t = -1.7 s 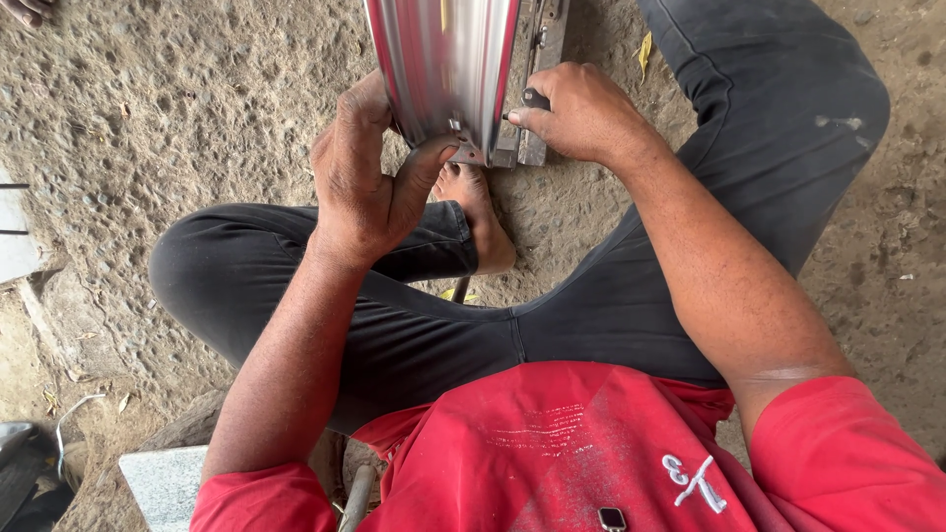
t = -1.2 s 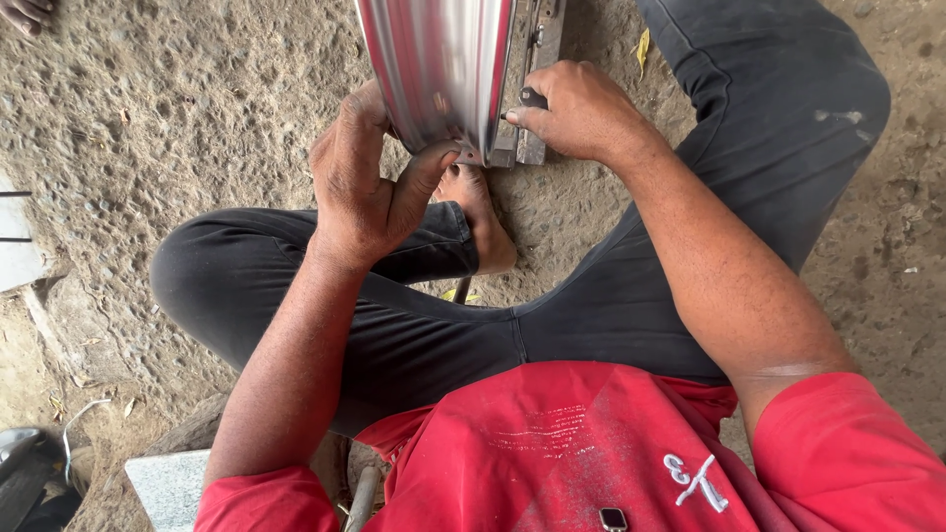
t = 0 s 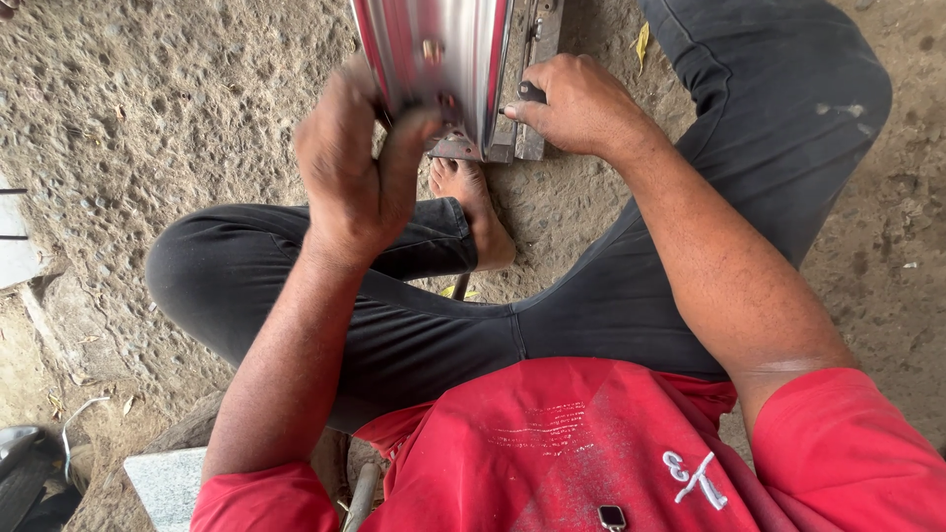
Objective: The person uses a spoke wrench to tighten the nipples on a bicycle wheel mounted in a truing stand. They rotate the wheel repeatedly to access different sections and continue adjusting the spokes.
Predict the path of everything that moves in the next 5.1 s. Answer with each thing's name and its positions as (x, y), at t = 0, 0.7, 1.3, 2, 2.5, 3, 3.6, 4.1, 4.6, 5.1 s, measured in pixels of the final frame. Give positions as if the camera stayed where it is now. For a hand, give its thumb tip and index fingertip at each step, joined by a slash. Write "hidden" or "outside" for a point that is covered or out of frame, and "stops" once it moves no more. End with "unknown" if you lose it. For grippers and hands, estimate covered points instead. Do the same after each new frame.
silver spoked wheel: (433, 68) (425, 66) (412, 55) (416, 55) (412, 29) outside outside outside outside outside
small dark spoke wrench: (531, 92) (527, 92) hidden hidden (498, 111) (516, 101) (539, 88) outside outside outside
left hand: (435, 114)/(409, 75) (447, 149)/(438, 143) (449, 142)/(450, 125) (453, 134)/(454, 113) (445, 136)/(446, 121) (467, 121)/(461, 80) (465, 123)/(458, 104) (452, 127)/(445, 108) outside (359, 113)/(347, 84)
right hand: (509, 114)/(535, 109) (509, 113)/(534, 107) (496, 92)/(489, 90) (478, 112)/(503, 110) (464, 116)/(494, 113) (505, 100)/(500, 95) (511, 85)/(532, 73) outside outside outside

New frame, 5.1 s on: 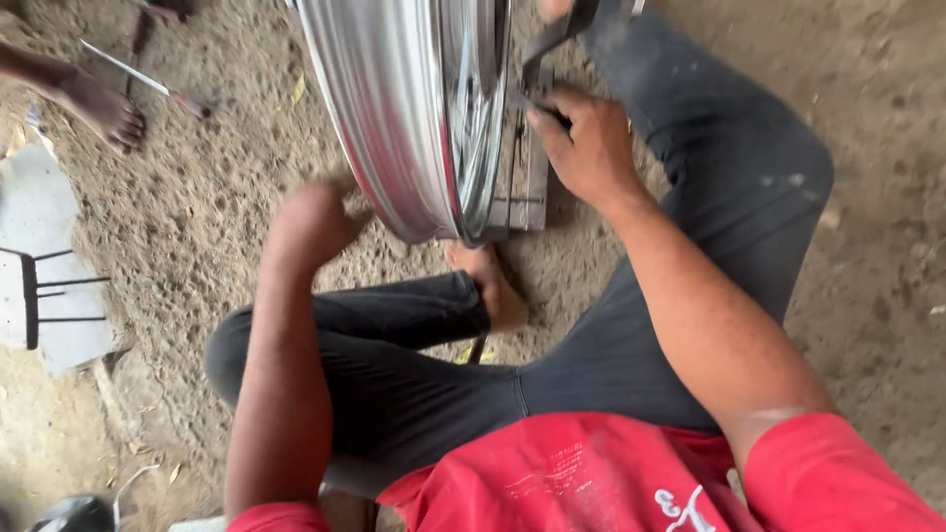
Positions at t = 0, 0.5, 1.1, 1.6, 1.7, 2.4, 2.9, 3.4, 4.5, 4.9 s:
silver spoked wheel: (406, 111) (424, 162) (433, 166) (434, 166) (432, 166) (438, 168) (445, 168) (444, 173) (428, 177) (424, 179)
small dark spoke wrench: (542, 109) (525, 120) (521, 127) (518, 129) (519, 130) (522, 136) (528, 137) (529, 182) (523, 186) (520, 186)
left hand: (381, 217)/(371, 194) (405, 225)/(398, 213) (402, 213)/(398, 197) (400, 217)/(401, 204) (401, 217)/(401, 204) (399, 211)/(402, 189) (406, 210)/(403, 187) (409, 215)/(406, 194) (436, 264)/(426, 223) (447, 252)/(436, 227)
right hand: (534, 117)/(544, 116) (525, 128)/(532, 130) (519, 133)/(526, 131) (518, 136)/(523, 130) (517, 137)/(522, 130) (514, 142)/(519, 138) (521, 143)/(520, 138) (530, 199)/(535, 192) (525, 207)/(532, 200) (522, 206)/(525, 194)

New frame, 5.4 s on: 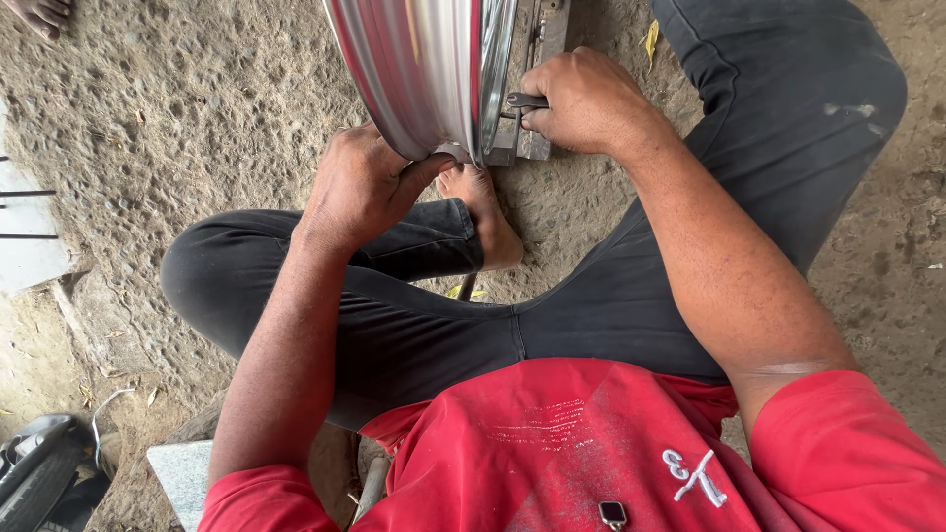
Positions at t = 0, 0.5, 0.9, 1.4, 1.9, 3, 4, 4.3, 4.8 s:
silver spoked wheel: (423, 77) (415, 75) (417, 79) (421, 81) (414, 78) (416, 88) (431, 66) (474, 14) outside
small dark spoke wrench: (528, 100) (523, 103) (525, 101) (527, 101) (522, 98) (523, 102) (493, 108) (496, 115) (502, 129)
left hand: (451, 165)/(437, 154) (429, 165)/(433, 137) (424, 154)/(398, 114) (445, 164)/(411, 112) (440, 161)/(409, 106) (434, 145)/(414, 123) (465, 153)/(459, 126) (457, 149)/(451, 126) (446, 140)/(435, 122)
right hand: (531, 127)/(539, 119) (528, 126)/(531, 115) (525, 127)/(529, 118) (528, 126)/(525, 106) (524, 126)/(523, 106) (526, 127)/(527, 113) (502, 107)/(494, 104) (507, 126)/(502, 118) (454, 113)/(453, 86)

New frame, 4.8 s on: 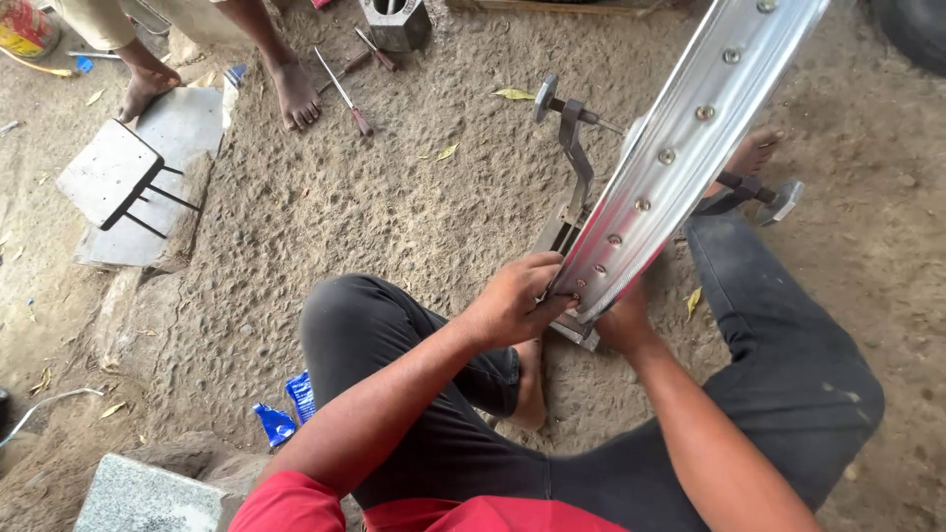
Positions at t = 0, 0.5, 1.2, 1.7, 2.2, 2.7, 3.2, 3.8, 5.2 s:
silver spoked wheel: (676, 148) (679, 147) (679, 136) (697, 127) (668, 158) (631, 215) (583, 267) (704, 260) (720, 256)
small dark spoke wrench: (607, 314) (615, 326) (643, 291) (662, 269) (683, 260) (664, 276) (621, 305) hidden hidden
left hand: (570, 304)/(567, 289) (571, 308)/(564, 289) (571, 306)/(567, 282) (667, 182)/(652, 147) (701, 98)/(750, 67) (514, 258)/(534, 235) (520, 277)/(528, 271) (518, 271)/(537, 273) (531, 268)/(544, 274)
right hand: (572, 290)/(574, 273) (601, 323)/(614, 312) (595, 289)/(597, 278) (649, 257)/(650, 279) (671, 249)/(658, 262) (653, 277)/(644, 274) (601, 313)/(602, 307) (618, 288)/(614, 268) (669, 293)/(658, 282)

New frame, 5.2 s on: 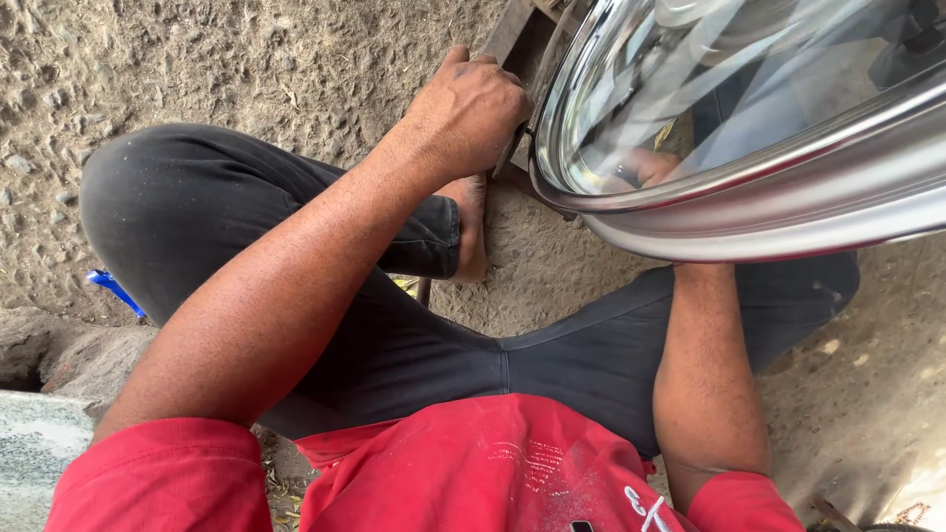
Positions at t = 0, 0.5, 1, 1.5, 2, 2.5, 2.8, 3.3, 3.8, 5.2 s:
silver spoked wheel: (739, 118) (739, 124) (738, 125) (737, 126) (740, 125) (743, 117) (742, 113) (750, 96) (755, 95) (801, 161)
left hand: (493, 112)/(511, 121) (494, 112)/(512, 119) (495, 110)/(512, 119) (495, 108)/(514, 116) (491, 111)/(515, 118) (496, 111)/(514, 116) (494, 108)/(516, 115) (491, 162)/(571, 126) (579, 221)/(579, 178) (729, 210)/(790, 96)
right hand: (660, 159)/(648, 140) (660, 158)/(648, 139) (661, 158)/(648, 140) (658, 155)/(645, 138) (659, 154)/(644, 139) (655, 156)/(640, 142) (652, 155)/(636, 141) (594, 172)/(597, 160) (584, 176)/(595, 162) (590, 174)/(595, 136)

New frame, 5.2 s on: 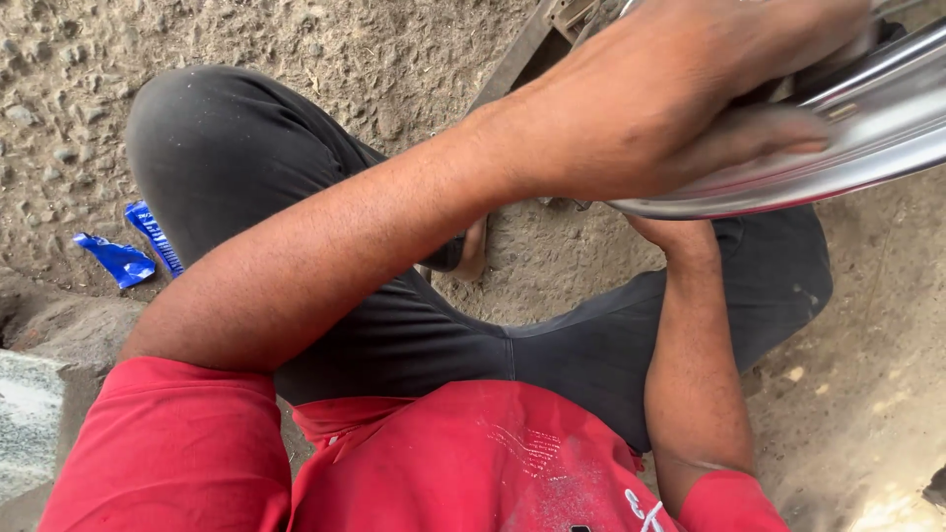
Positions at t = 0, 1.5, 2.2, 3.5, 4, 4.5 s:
silver spoked wheel: (813, 148) (666, 102) (686, 115) (707, 51) (687, 67) (688, 63)
small dark spoke wrench: hidden (582, 164) (605, 168) (662, 174) (675, 178) (632, 174)
left hand: (779, 146)/(844, 39) (633, 144)/(620, 100) (658, 151)/(648, 106) (638, 157)/(645, 121) (640, 159)/(654, 106) (639, 158)/(649, 119)
right hand: (603, 172)/(609, 138) (594, 184)/(582, 172) (607, 172)/(602, 157) (636, 157)/(655, 157) (646, 166)/(648, 131) (603, 146)/(627, 112)

